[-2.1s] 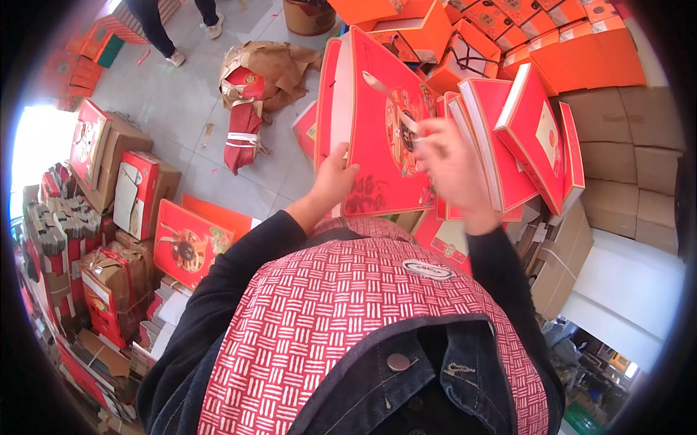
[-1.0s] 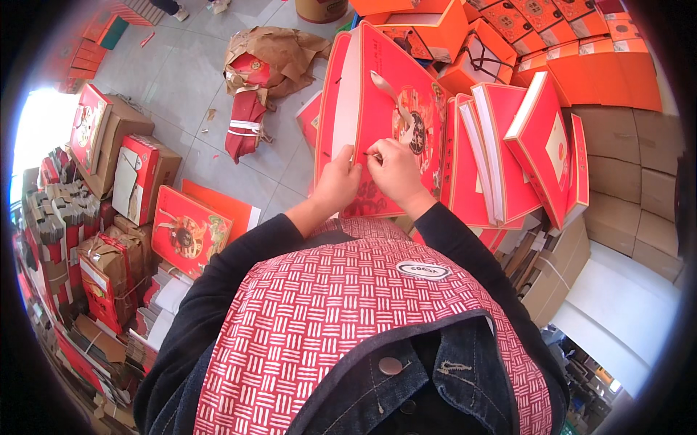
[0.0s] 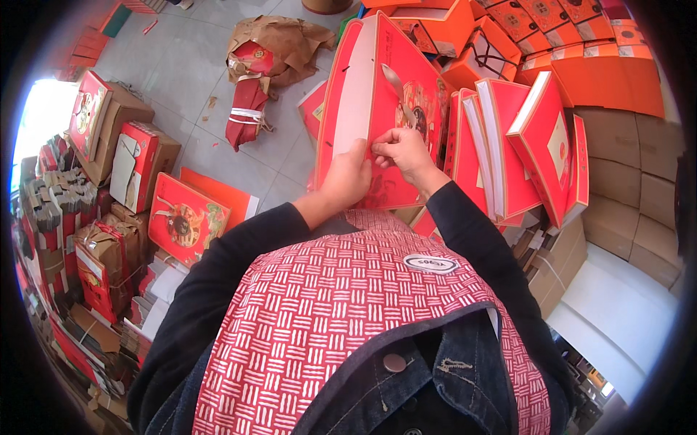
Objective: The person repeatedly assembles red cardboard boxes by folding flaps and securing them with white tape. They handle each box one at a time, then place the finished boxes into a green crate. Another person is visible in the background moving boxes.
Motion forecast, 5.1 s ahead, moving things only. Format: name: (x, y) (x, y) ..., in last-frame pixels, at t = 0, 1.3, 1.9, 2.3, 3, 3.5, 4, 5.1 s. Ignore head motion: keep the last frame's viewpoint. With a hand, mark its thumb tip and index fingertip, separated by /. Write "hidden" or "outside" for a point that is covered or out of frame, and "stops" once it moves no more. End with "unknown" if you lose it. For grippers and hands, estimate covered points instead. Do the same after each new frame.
red cardboard gift box: (383, 109) (377, 106) (382, 106) (379, 106) (418, 134) (435, 139) (432, 123) (195, 67)
gold ribbon handle: (403, 100) (397, 101) (408, 97) (425, 96) (421, 105) (433, 112) (443, 97) (195, 61)
left hand: (367, 161)/(367, 146) (364, 165)/(365, 149) (379, 150)/(383, 155) (390, 180)/(390, 165) (345, 188)/(351, 169) (370, 184)/(378, 170) (364, 166)/(370, 156) (162, 90)/(160, 88)
right hand: (375, 145)/(375, 145) (373, 145)/(374, 151) (369, 135)/(402, 149) (411, 140)/(416, 157) (522, 164)/(523, 169) (502, 159)/(501, 162) (488, 131)/(496, 146) (426, 199)/(427, 203)

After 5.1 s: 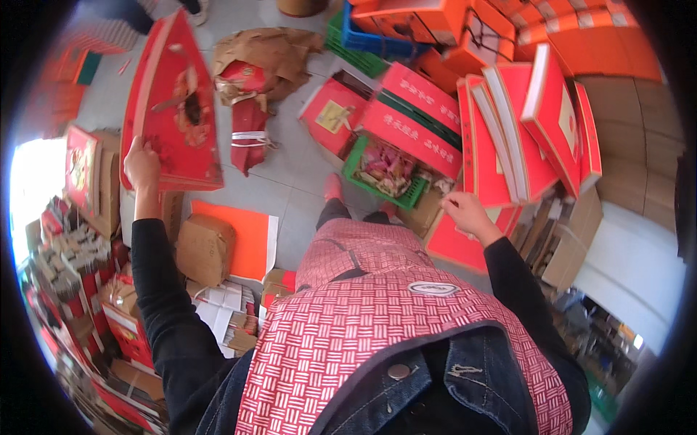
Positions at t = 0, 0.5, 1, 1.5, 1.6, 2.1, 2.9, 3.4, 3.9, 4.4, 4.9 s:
red cardboard gift box: (176, 109) (230, 139) (297, 152) stops
red cardboard gift box: (588, 136) (588, 136) (588, 136) (588, 136) (588, 136) (588, 136) (593, 159) (544, 161) (494, 145) (458, 149) (444, 146)
gold ribbon handle: hidden hidden hidden (438, 197) (431, 208) (523, 221) (556, 197) (552, 203) (545, 213) (533, 230) (465, 182)
left hand: (147, 143)/(144, 140) (216, 174)/(215, 173) (299, 177)/(299, 164) (404, 184)/(400, 190) (428, 188)/(425, 197) (522, 229)/(516, 228) (515, 175)/(516, 171) (574, 48)/(558, 59) (522, 108)/(520, 101) (462, 112)/(464, 115) (432, 118)/(431, 127)
right hand: (445, 202)/(446, 205) (435, 197)/(434, 197) (436, 188)/(430, 192) (417, 214)/(418, 222) (408, 237)/(408, 241) (531, 222)/(521, 229) (582, 186)/(578, 183) (533, 270)/(536, 249) (531, 209)/(527, 212) (527, 267)/(517, 260) (465, 163)/(460, 162)

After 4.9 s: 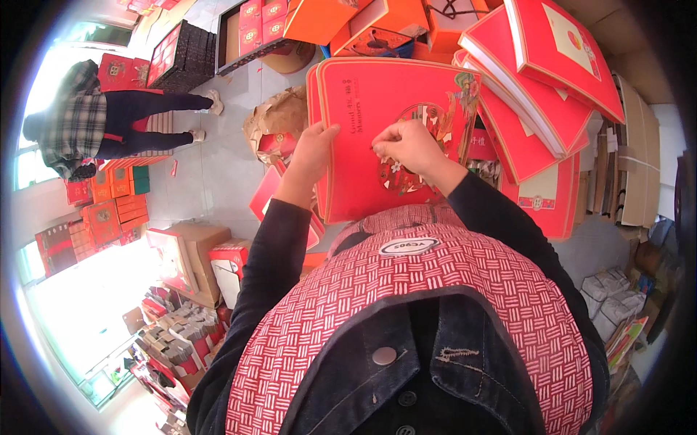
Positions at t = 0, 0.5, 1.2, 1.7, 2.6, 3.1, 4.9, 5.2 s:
red cardboard gift box: (390, 133) (392, 134) (392, 131) (392, 129) (390, 124) (391, 129) (400, 121) (400, 122)
gold ribbon handle: (392, 165) (390, 171) (391, 181) (390, 183) (389, 188) (397, 158) (404, 96) (399, 93)
left hand: (332, 124)/(341, 130) (340, 126)/(348, 129) (343, 124)/(346, 136) (338, 127)/(343, 133) (340, 128)/(347, 128) (355, 163)/(348, 161) (373, 165)/(376, 146) (372, 166)/(376, 150)
right hand: (377, 147)/(377, 148) (364, 130)/(362, 128) (354, 130)/(358, 129) (348, 129)/(351, 127) (332, 134)/(369, 130) (364, 88)/(381, 88) (383, 153)/(386, 150) (382, 155)/(385, 153)

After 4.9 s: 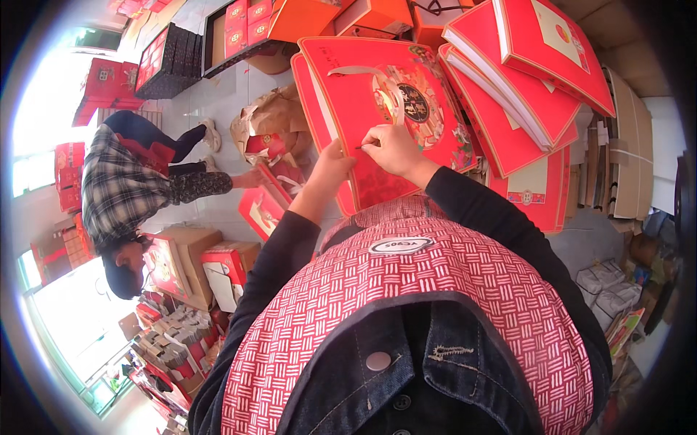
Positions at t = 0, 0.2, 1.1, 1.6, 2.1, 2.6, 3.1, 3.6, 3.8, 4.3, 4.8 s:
red cardboard gift box: (383, 114) (383, 116) (382, 116) (381, 113) (371, 107) (378, 95) (378, 110) (411, 97) (416, 86) (445, 73) (417, 96)
gold ribbon handle: (387, 87) (382, 84) (387, 83) (392, 78) (381, 83) (387, 83) (393, 115) (456, 151) hidden hidden hidden
left hand: (356, 159)/(359, 140) (355, 160)/(359, 144) (363, 153)/(365, 148) (368, 152)/(366, 150) (370, 145)/(377, 141) (379, 137)/(383, 143) (356, 106)/(350, 99) (380, 85)/(384, 66) (368, 101)/(381, 92) (399, 46)/(406, 36) (384, 34)/(382, 35)
right hand: (365, 146)/(369, 143) (365, 149)/(368, 147) (376, 145)/(379, 149) (372, 148)/(377, 147) (378, 142)/(380, 143) (379, 132)/(393, 141) (342, 192)/(351, 188) (462, 243)/(452, 226) (484, 216)/(477, 219) (477, 178)/(475, 176) (501, 193)/(500, 190)

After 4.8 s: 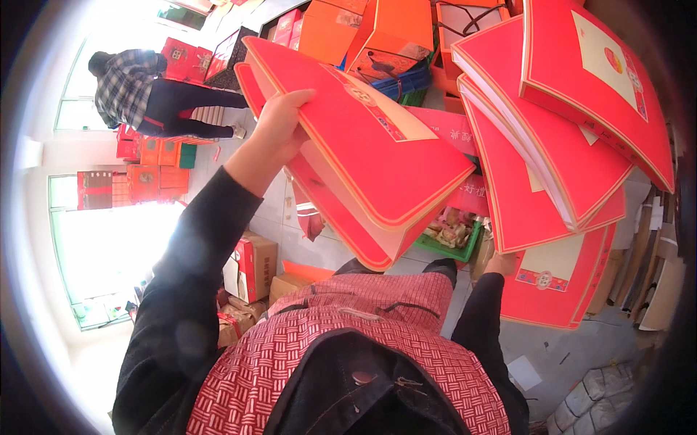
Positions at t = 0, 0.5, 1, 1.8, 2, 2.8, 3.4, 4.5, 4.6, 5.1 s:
red cardboard gift box: (354, 147) (328, 161) (322, 163) (319, 156) (318, 158) (321, 168) (314, 171) (341, 164) (338, 160) (323, 173)
gold ribbon handle: hidden (542, 326) (334, 148) (335, 96) (341, 98) (334, 127) (297, 132) (186, 186) (208, 170) (303, 158)
left hand: (312, 90)/(320, 88) (317, 160)/(319, 116) (303, 126)/(304, 105) (305, 129)/(302, 107) (295, 125)/(304, 111) (307, 119)/(314, 120) (300, 119)/(310, 121) (316, 204)/(323, 199) (315, 206)/(321, 199) (300, 208)/(307, 198)
right hand: (512, 246)/(512, 243) (611, 304)/(604, 290) (316, 125)/(323, 125) (295, 107)/(300, 107) (298, 110)/(305, 111) (292, 121)/(308, 137) (293, 146)/(299, 142) (104, 287)/(165, 300) (111, 256)/(169, 280) (307, 205)/(312, 202)

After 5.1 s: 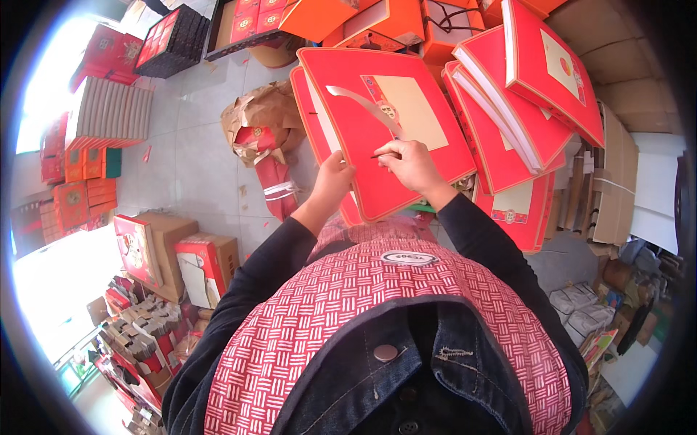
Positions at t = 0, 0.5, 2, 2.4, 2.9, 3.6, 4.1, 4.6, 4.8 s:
red cardboard gift box: (381, 128) (380, 125) (380, 110) (369, 108) (365, 108) (296, 106) (195, 144) (256, 108) (256, 108)
gold ribbon handle: hidden hidden hidden hidden hidden (220, 91) (141, 145) (268, 87) hidden
gold ribbon handle: (376, 111) (381, 103) (387, 101) (387, 101) (342, 123) (277, 19) (209, 119) (306, 88) hidden
left hand: (355, 165)/(358, 156) (356, 167)/(357, 160) (366, 153)/(371, 156) (382, 158)/(374, 146) (365, 143)/(372, 145) (275, 159)/(277, 135) (190, 167)/(189, 157) (333, 167)/(328, 159) (370, 215)/(371, 209)
right hand: (381, 156)/(381, 153) (369, 155)/(373, 156) (369, 149)/(379, 152) (363, 156)/(371, 154) (339, 203)/(348, 189) (411, 23)/outside (427, 136)/(430, 132) (441, 188)/(441, 191) (467, 204)/(466, 207)

